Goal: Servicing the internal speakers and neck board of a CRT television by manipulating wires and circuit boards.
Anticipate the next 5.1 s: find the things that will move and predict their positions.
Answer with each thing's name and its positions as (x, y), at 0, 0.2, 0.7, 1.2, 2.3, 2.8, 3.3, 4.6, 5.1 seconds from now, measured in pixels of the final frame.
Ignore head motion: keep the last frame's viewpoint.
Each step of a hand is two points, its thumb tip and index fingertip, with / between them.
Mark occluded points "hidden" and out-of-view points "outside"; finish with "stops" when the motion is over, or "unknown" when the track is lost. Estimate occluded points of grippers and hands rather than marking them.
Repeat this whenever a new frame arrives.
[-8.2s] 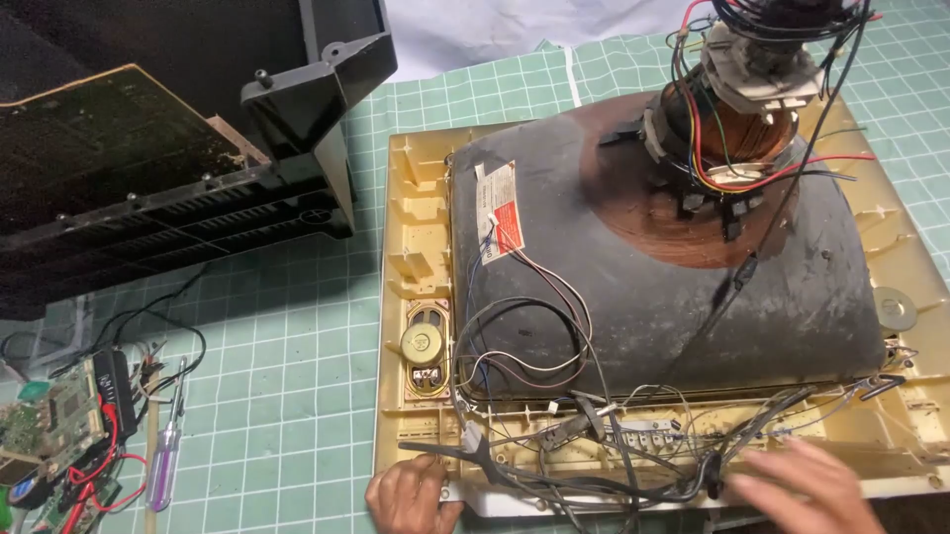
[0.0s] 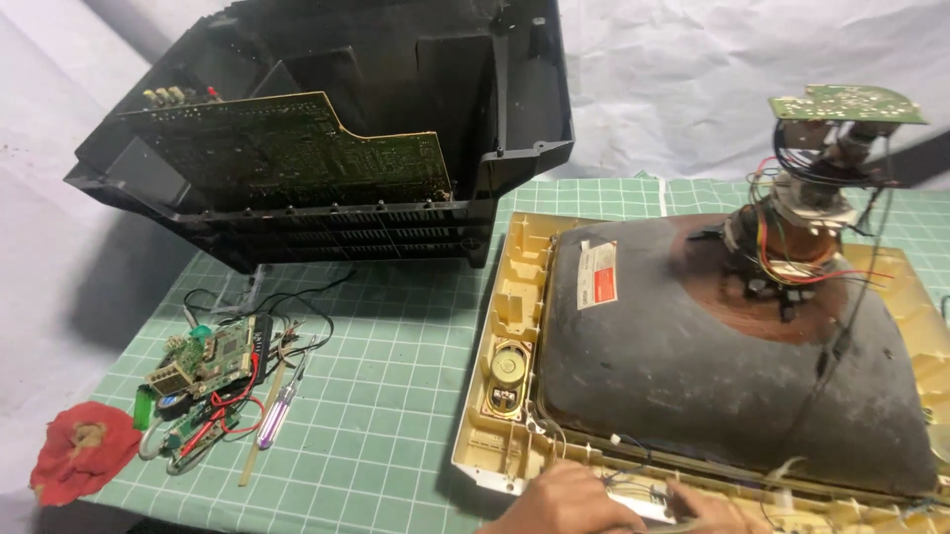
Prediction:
CRT television tube in beige front frame: (720, 356) (720, 356) (720, 356) (720, 356) (720, 356) (720, 356) (720, 356) (727, 384) (733, 384)
gray cable with white connector: (671, 524) outside outside outside outside outside outside hidden hidden
left hand: outside/(640, 526) outside outside outside outside outside outside (473, 463)/(466, 477) (477, 472)/(468, 483)
right hand: (669, 515)/(669, 476) (751, 514)/(701, 473) outside outside outside unknown

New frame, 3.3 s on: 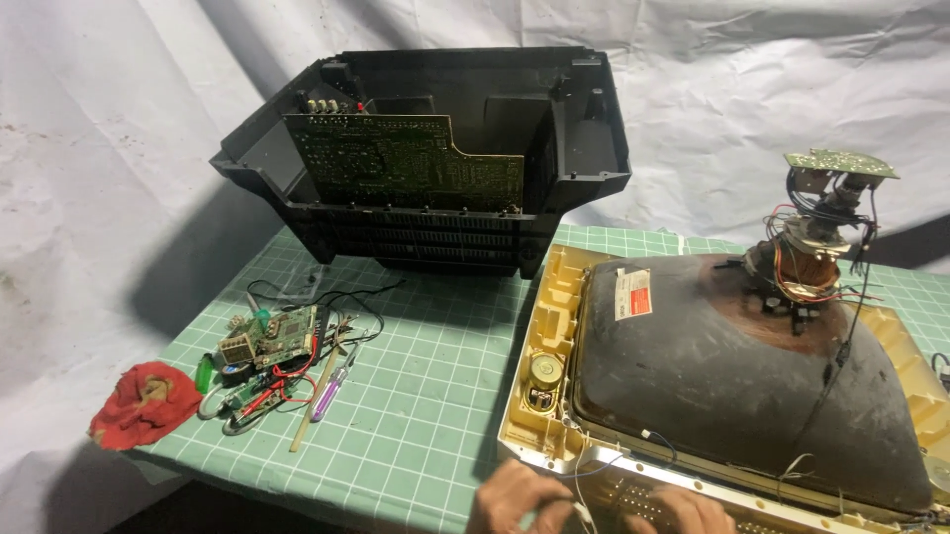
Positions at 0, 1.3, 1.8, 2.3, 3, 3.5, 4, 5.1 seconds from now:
CRT television tube in beige front frame: (742, 374) (741, 396) (745, 396) (742, 393) (742, 406) (738, 413) (728, 421) (776, 398)
left hand: (572, 501)/(563, 500) (504, 455)/(497, 469) (509, 462)/(499, 473) (491, 437)/(485, 453) (503, 494)/(493, 514) (460, 450)/(449, 472) (482, 530)/outside unknown
right hand: (628, 522)/(654, 497) (642, 467)/(671, 497) (761, 498)/(791, 522) (728, 489)/(751, 508) (783, 518)/(783, 530) (697, 522)/outside outside (788, 480)/(793, 487)

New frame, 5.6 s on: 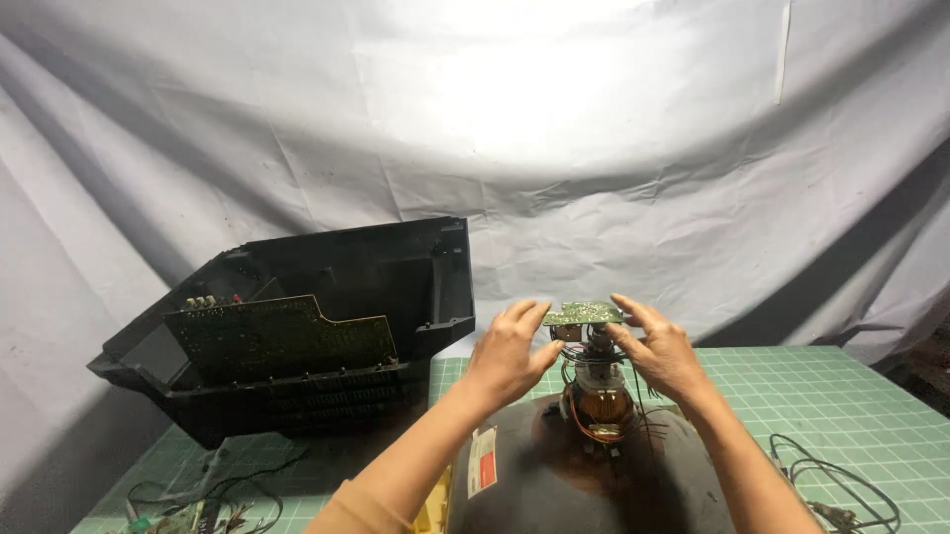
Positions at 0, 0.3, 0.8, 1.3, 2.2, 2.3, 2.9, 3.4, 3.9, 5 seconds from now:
bundle of dark multicolored wires: (585, 355) (585, 355) (585, 355) (576, 350) (562, 368) (561, 369) (573, 361) (567, 384) (574, 389) (527, 346)
thin black ground wire: (646, 423) (646, 423) (646, 423) (637, 399) (673, 391) (672, 391) (670, 396) (681, 409) (676, 409) (716, 374)
left hand: (559, 348)/(548, 305) (572, 328)/(562, 324) (560, 331)/(567, 315) (562, 333)/(552, 332) (542, 346)/(541, 342) (540, 344)/(540, 342) (556, 347)/(564, 354) (545, 360)/(555, 359) (574, 380)/(577, 382) (526, 363)/(523, 371)
right hand: (604, 323)/(612, 296) (619, 334)/(616, 301) (615, 339)/(617, 309) (616, 343)/(615, 334) (646, 355)/(638, 352) (647, 356)/(639, 352) (647, 359)/(635, 352) (652, 356)/(641, 353) (631, 352)/(637, 327) (654, 355)/(653, 334)

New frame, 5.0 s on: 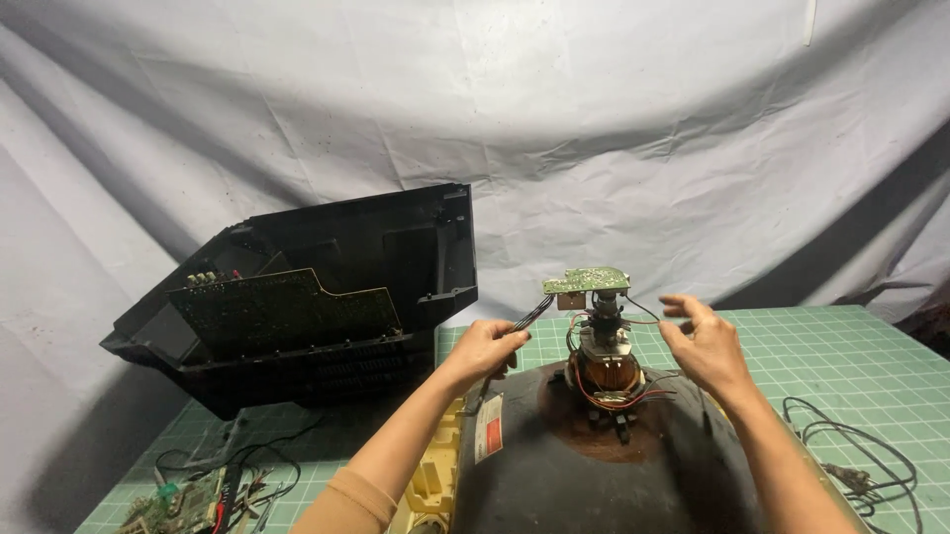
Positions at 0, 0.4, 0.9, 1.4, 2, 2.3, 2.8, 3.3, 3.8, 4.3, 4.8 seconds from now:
bundle of dark multicolored wires: (527, 319) (555, 352) stops
left hand: (528, 335)/(525, 344) (561, 298)/(556, 272) (560, 298)/(557, 286) (556, 298)/(552, 286) (561, 294)/(554, 284) (560, 290)/(557, 278) (559, 291)/(553, 277) (559, 292)/(553, 281) (561, 299)/(554, 290) stops
right hand: (662, 324)/(661, 302) (617, 289)/(608, 273) (618, 288)/(610, 278) (611, 290)/(607, 257) (617, 283)/(608, 260) (613, 287)/(606, 264) (613, 289)/(608, 260) (612, 285)/(605, 259) (613, 287)/(606, 259) (617, 290)/(607, 269) (618, 288)/(607, 269)

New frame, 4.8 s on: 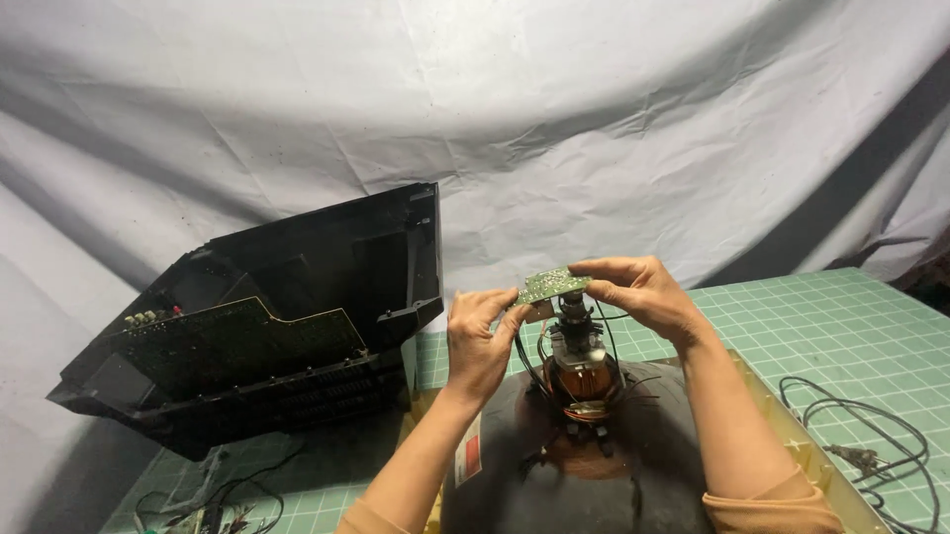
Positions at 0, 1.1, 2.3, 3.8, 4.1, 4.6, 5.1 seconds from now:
left hand: (527, 307)/(520, 296) (512, 272)/(531, 278) (497, 282)/(507, 299) (505, 291)/(516, 313) (510, 286)/(515, 302) (504, 283)/(508, 300) (498, 282)/(506, 303)

